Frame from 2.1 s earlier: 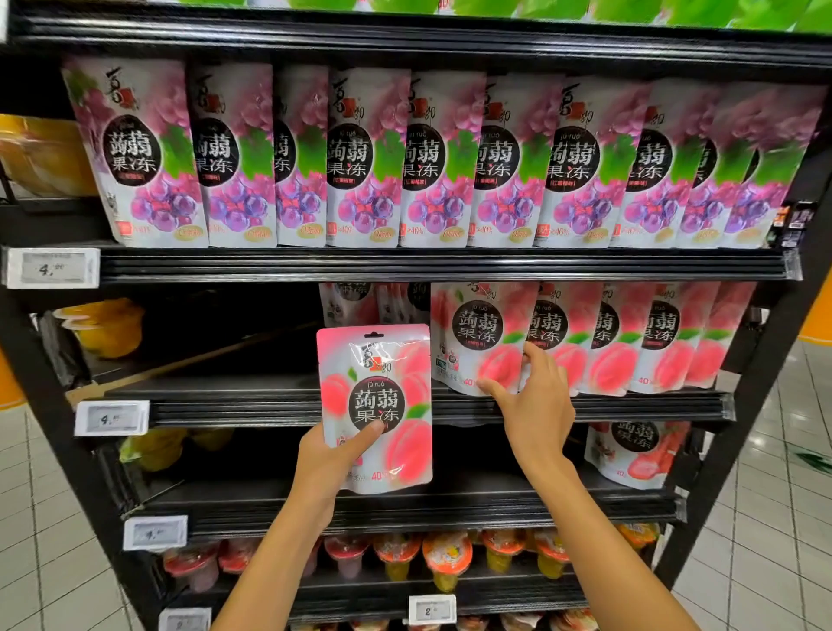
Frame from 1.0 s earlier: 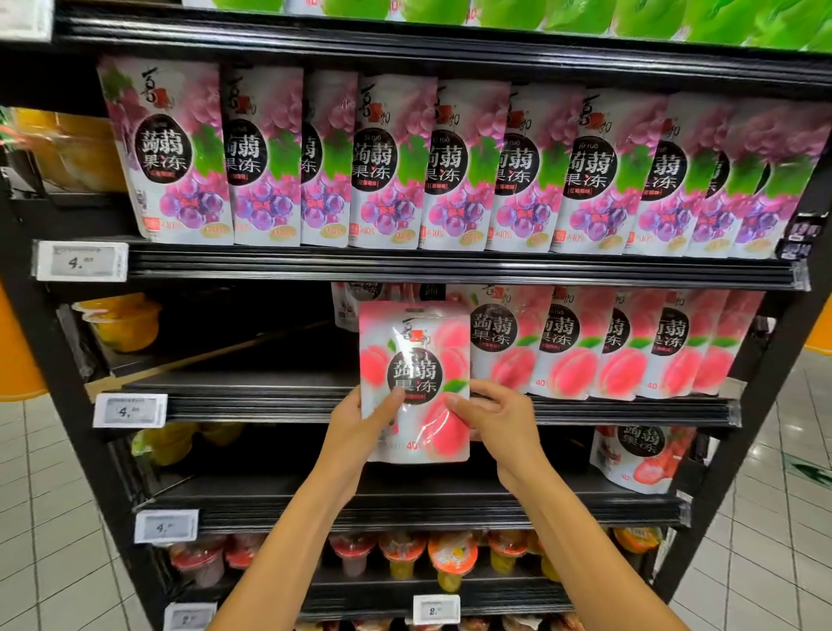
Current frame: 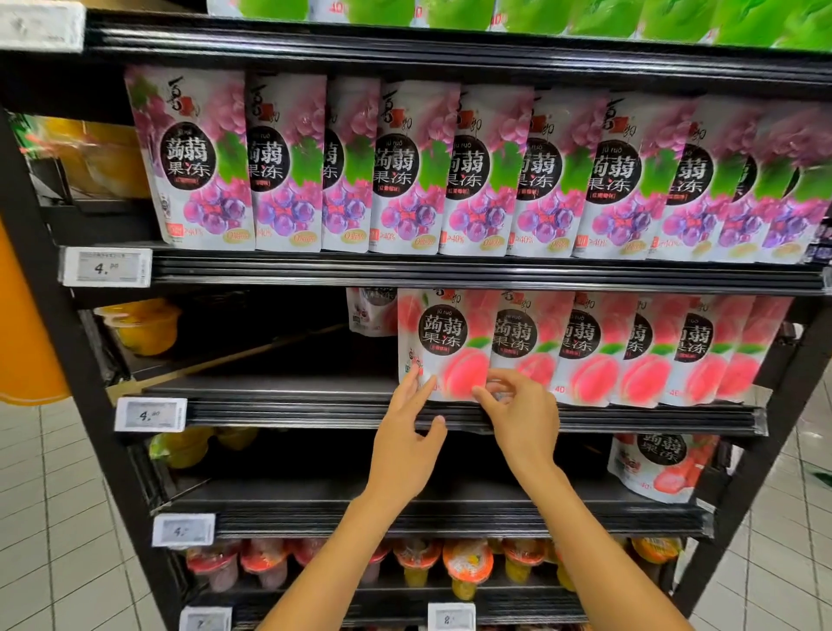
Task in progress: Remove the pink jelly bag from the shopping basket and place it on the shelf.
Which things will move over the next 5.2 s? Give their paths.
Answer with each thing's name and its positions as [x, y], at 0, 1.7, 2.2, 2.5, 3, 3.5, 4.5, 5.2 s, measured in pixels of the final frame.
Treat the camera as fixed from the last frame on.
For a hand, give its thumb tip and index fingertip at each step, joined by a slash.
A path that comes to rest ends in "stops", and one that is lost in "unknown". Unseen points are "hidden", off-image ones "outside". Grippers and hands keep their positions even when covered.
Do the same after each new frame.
pink peach jelly bag: hidden outside outside outside outside [413, 604] [377, 386] [376, 346]
pink peach jelly bag: hidden hidden outside outside outside [317, 609] [264, 408] [282, 394]
right hand: [474, 385]/[484, 376] outside outside outside outside outside [371, 403]/[385, 401] [370, 357]/[400, 350]

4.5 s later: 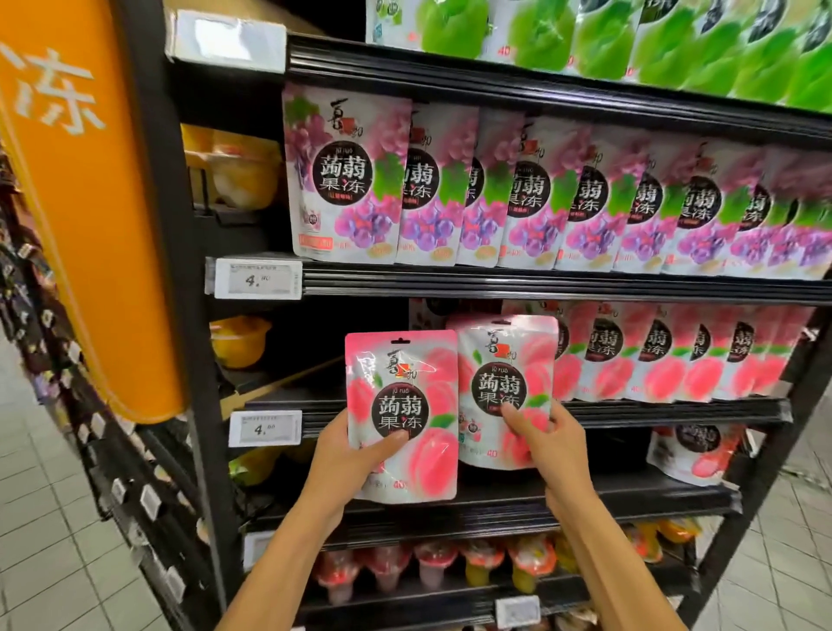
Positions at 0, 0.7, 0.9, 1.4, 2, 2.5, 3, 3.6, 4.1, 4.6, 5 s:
pink peach jelly bag: [504, 390] [485, 354] [488, 351] [485, 348] [504, 348] stops
pink peach jelly bag: [403, 415] [416, 399] [419, 404] [423, 407] [444, 388] [431, 351] [434, 352] [436, 351] hidden hidden hidden
left hand: [407, 436]/[393, 410] [417, 421]/[402, 399] [419, 425]/[403, 404] [422, 428]/[406, 407] [434, 395]/[413, 380] [428, 394]/[413, 357] [422, 408]/[411, 360] [421, 411]/[427, 380] outside/[443, 630] outside outside
right hand: [501, 407]/[510, 404] [483, 364]/[506, 356] [481, 385]/[515, 359] [483, 383]/[522, 360] [462, 424]/[463, 403] [443, 371]/[448, 359] [435, 401]/[464, 371] [450, 405]/[469, 388] outside outside outside

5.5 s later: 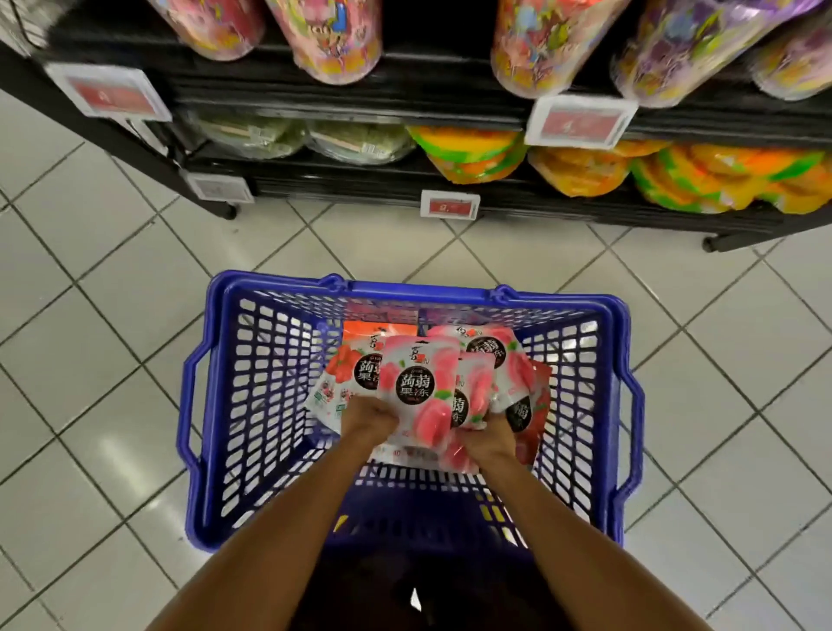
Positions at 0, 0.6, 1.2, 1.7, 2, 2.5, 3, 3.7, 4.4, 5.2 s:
pink peach jelly bag: [468, 403] [474, 397] [637, 403] hidden hidden hidden hidden hidden hidden hidden
pink peach jelly bag: [417, 389] [413, 378] [386, 401] hidden hidden hidden hidden hidden hidden hidden
left hand: [400, 425]/[396, 424] [442, 380]/[392, 375] [402, 455]/[324, 363] unknown
right hand: [458, 439]/[466, 431] [483, 427]/[474, 423] [642, 482]/[652, 515] unknown

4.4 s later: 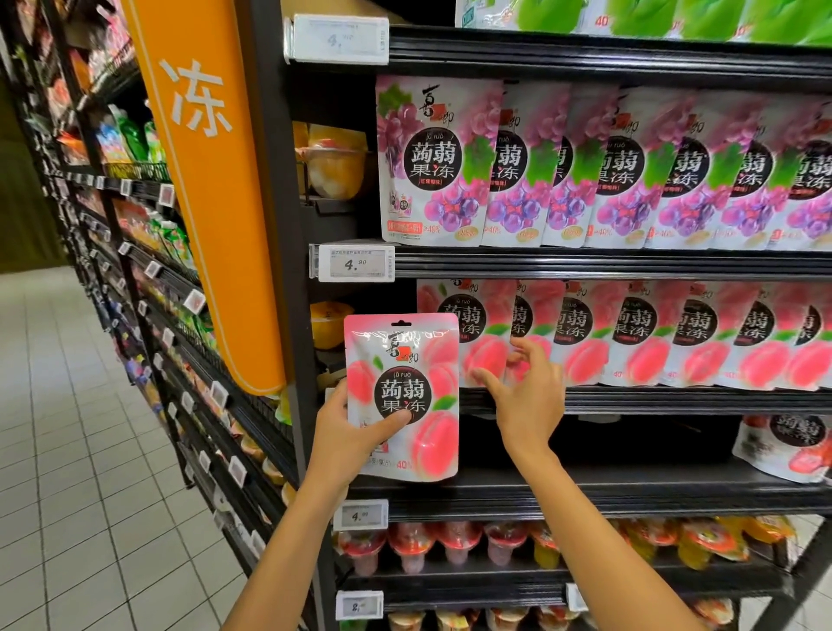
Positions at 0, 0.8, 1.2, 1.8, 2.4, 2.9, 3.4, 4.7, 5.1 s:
pink peach jelly bag: [707, 333] [707, 333] [707, 333] [707, 333] [707, 333] [707, 333] [707, 333] [728, 332] [727, 331]
pink peach jelly bag: [643, 333] [643, 333] [643, 333] [643, 333] [643, 333] [643, 333] [643, 333] [656, 333] [664, 328]
pink peach jelly bag: [465, 330] [489, 331] stops
pink peach jelly bag: [403, 396] [430, 336] [411, 334] stops
left hand: [409, 414]/[385, 375] [409, 365]/[390, 334] [423, 387]/[420, 349] [442, 388]/[446, 351] [515, 401]/[520, 369] [550, 402]/[551, 368] [584, 398]/[589, 365] [611, 392]/[617, 355] [601, 388]/[596, 348]
right hand: [472, 366]/[511, 344] [448, 337]/[450, 333] [432, 346]/[443, 334] [499, 364]/[504, 366] [547, 366]/[550, 371] [607, 361]/[607, 362] [633, 355]/[626, 362] [697, 356]/[703, 356] [626, 335]/[616, 341]

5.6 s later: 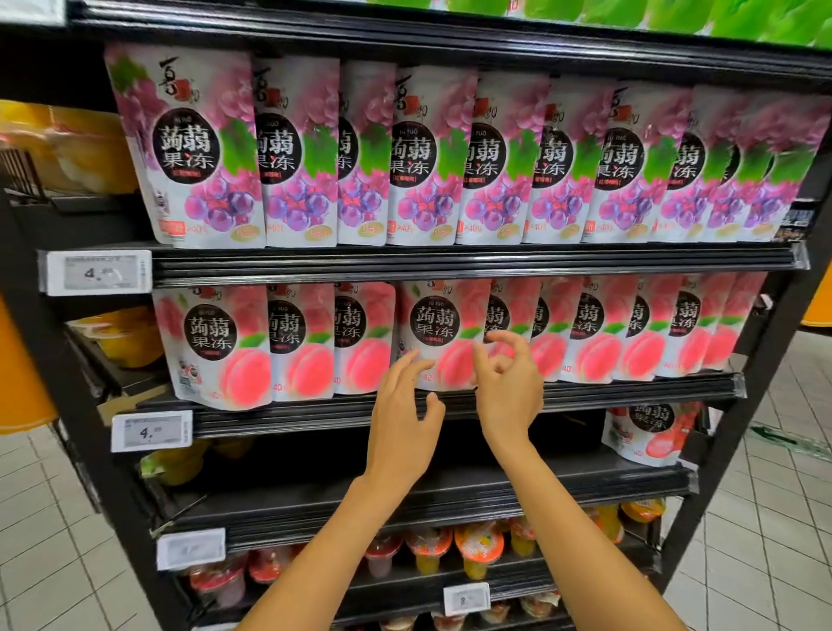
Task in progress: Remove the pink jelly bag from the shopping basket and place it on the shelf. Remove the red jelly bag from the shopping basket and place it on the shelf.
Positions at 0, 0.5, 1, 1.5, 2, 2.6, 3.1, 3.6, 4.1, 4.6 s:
pink peach jelly bag: [441, 333] [444, 332] [459, 331] [454, 327] stops
pink peach jelly bag: [363, 337] [367, 337] [390, 336] [407, 328] [407, 329] [402, 321] stops
pink peach jelly bag: [302, 341] [302, 341] [302, 341] [322, 339] [329, 338] [350, 319] stops
pink peach jelly bag: [214, 346] [214, 346] [214, 346] [214, 346] [214, 346] [267, 341] [282, 341] stops
left hand: [432, 395]/[438, 361] [370, 400]/[372, 372] [363, 405]/[370, 380] [333, 413]/[344, 390] [291, 404]/[303, 385] [293, 404]/[302, 376] [295, 455]/[310, 436] outside outside outside
right hand: [479, 339]/[484, 336] [394, 354]/[389, 365] [399, 346]/[402, 348] [365, 355]/[361, 361] [360, 350]/[366, 349] [325, 360]/[313, 379] [357, 414]/[362, 411] outside outside outside

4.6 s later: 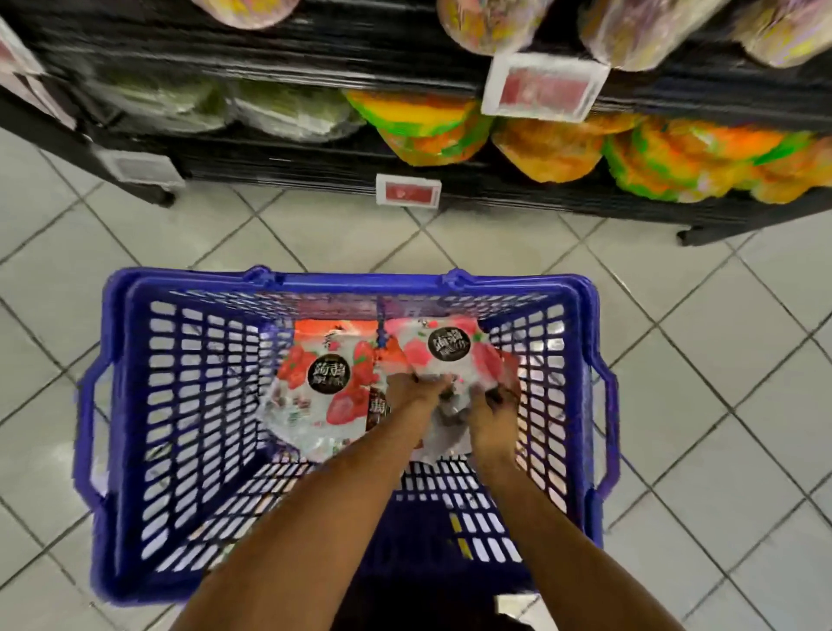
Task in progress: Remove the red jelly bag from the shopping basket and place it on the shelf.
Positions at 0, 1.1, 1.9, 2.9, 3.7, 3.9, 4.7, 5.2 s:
pink peach jelly bag: [445, 355] [370, 402] hidden hidden hidden hidden hidden hidden
red strawberry jelly bag: hidden [452, 398] outside hidden hidden hidden hidden hidden
left hand: [446, 376]/[438, 388] [382, 436]/[372, 424] outside unknown
right hand: [469, 389]/[472, 379] [453, 433]/[458, 443] unknown

